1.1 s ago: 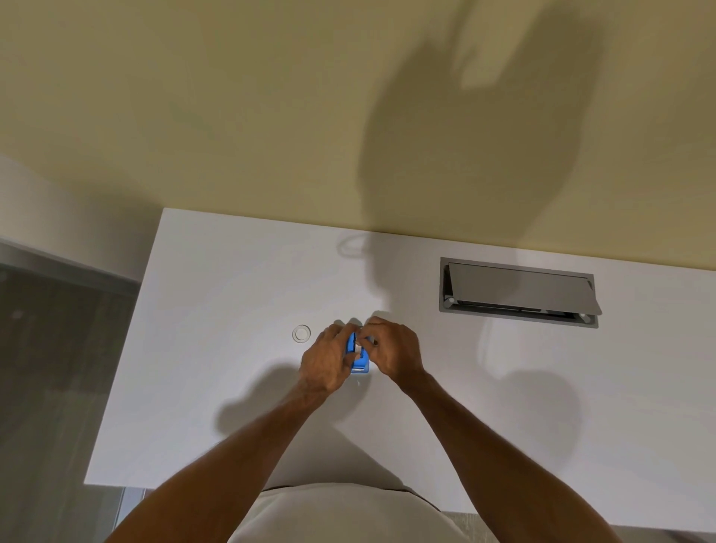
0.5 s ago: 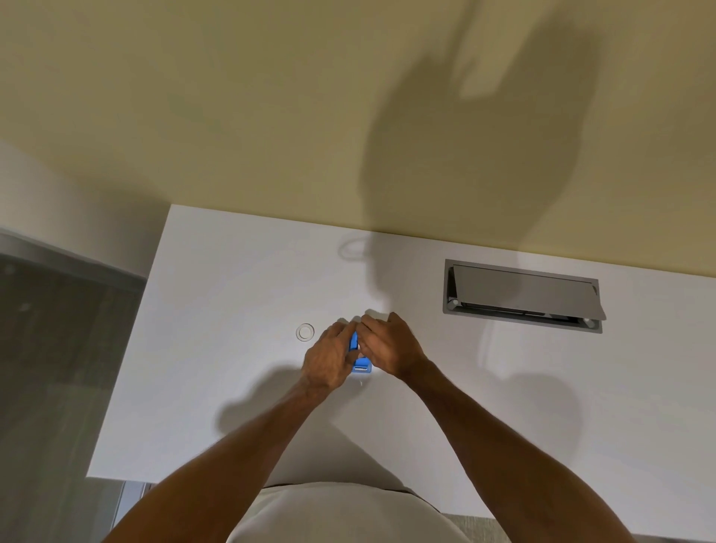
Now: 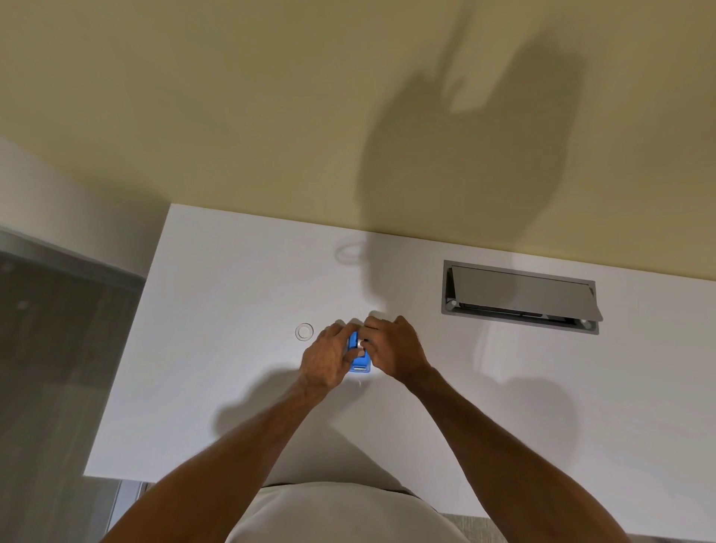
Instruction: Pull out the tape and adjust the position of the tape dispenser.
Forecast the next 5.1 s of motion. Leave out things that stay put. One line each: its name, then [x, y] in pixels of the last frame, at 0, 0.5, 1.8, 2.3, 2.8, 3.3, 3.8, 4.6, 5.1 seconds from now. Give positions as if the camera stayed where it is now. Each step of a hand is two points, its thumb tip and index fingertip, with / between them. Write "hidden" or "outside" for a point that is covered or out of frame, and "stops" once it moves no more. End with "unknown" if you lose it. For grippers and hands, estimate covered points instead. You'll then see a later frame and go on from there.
left hand: [364, 343]/[356, 322] [363, 342]/[358, 324] [348, 356]/[358, 327] [355, 349]/[359, 331] [341, 351]/[356, 329] [353, 365]/[352, 323] stops
right hand: [357, 339]/[364, 333] [354, 343]/[365, 332] [381, 352]/[374, 356] [360, 338]/[354, 356] [348, 355]/[352, 362] [352, 359]/[357, 364] [357, 363]/[357, 366] [360, 381]/[358, 387] [360, 387]/[356, 391]

